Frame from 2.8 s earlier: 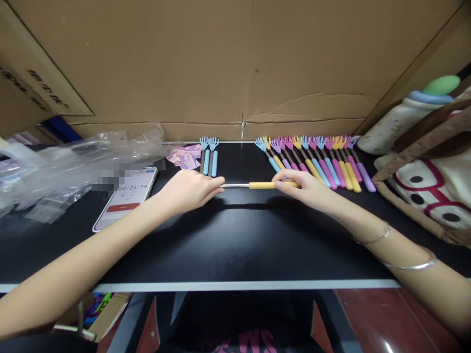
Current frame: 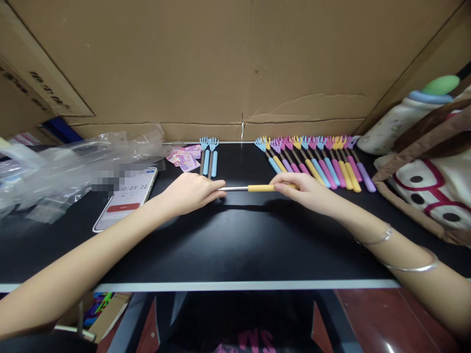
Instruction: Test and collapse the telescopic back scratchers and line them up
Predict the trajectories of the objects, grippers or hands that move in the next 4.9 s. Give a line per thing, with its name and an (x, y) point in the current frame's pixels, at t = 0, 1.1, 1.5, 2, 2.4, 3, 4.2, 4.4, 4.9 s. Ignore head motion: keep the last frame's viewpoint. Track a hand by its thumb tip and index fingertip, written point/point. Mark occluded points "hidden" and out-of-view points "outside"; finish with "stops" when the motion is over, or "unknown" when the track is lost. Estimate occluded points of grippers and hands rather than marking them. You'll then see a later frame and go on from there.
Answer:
right hand: (271, 186)/(272, 192) (272, 190)/(272, 188) (276, 183)/(278, 182) (275, 187)/(277, 184) (274, 187)/(276, 186) (272, 187)/(275, 189) (267, 196)/(273, 203) (267, 195)/(276, 202) (269, 195)/(277, 202)

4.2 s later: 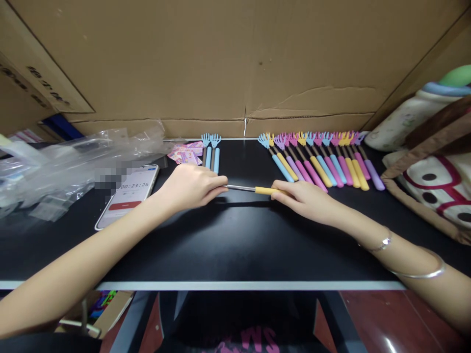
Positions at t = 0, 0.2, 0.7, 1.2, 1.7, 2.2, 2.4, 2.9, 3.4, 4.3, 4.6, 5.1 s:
right hand: (270, 195)/(277, 201) (271, 193)/(280, 201) (273, 194)/(281, 200) (273, 191)/(280, 195) (275, 189)/(285, 190) (275, 189)/(284, 189) (275, 189)/(284, 190) (275, 190)/(282, 189) (275, 190)/(283, 189) (274, 194)/(281, 193) (277, 193)/(284, 192) (287, 194)/(297, 196)

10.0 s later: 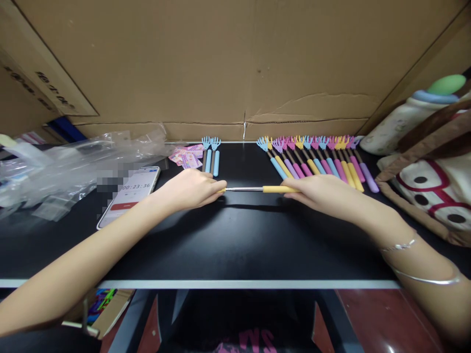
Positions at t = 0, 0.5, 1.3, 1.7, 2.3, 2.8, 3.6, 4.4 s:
left hand: (220, 190)/(210, 192) (220, 190)/(211, 190) (222, 193)/(211, 193) (221, 194)/(211, 192) (220, 192)/(210, 192) (218, 189)/(211, 189) (220, 184)/(214, 185) (221, 182)/(219, 184)
right hand: (285, 194)/(290, 194) (285, 193)/(289, 193) (292, 194)/(293, 189) (291, 195)/(292, 191) (286, 193)/(290, 192) (281, 187)/(283, 186) (279, 186)/(281, 185) (277, 187)/(277, 187)

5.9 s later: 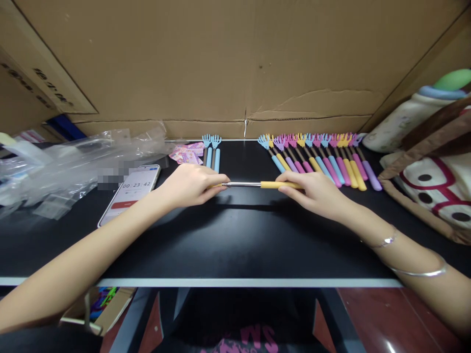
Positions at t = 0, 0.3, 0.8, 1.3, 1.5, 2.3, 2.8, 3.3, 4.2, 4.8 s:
left hand: (223, 185)/(220, 185) (223, 186)/(221, 186) (224, 188)/(217, 187) (225, 189)/(216, 188) (225, 191)/(216, 188) (223, 192)/(214, 189) (217, 189)/(213, 191) (221, 185)/(218, 184) (225, 184)/(224, 181) (223, 185)/(221, 182)

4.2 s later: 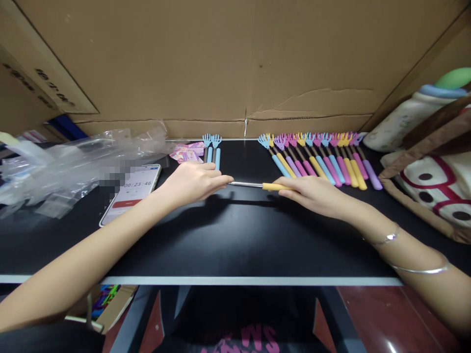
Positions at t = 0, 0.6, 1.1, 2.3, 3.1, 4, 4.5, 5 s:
left hand: (225, 183)/(225, 180) (224, 184)/(222, 181) (220, 181)/(213, 183) (224, 179)/(215, 180) (224, 184)/(214, 185) stops
right hand: (278, 191)/(276, 193) (282, 187)/(283, 187) (283, 183)/(286, 182) (282, 179)/(283, 184) (280, 184)/(284, 189) (279, 189)/(282, 194) stops

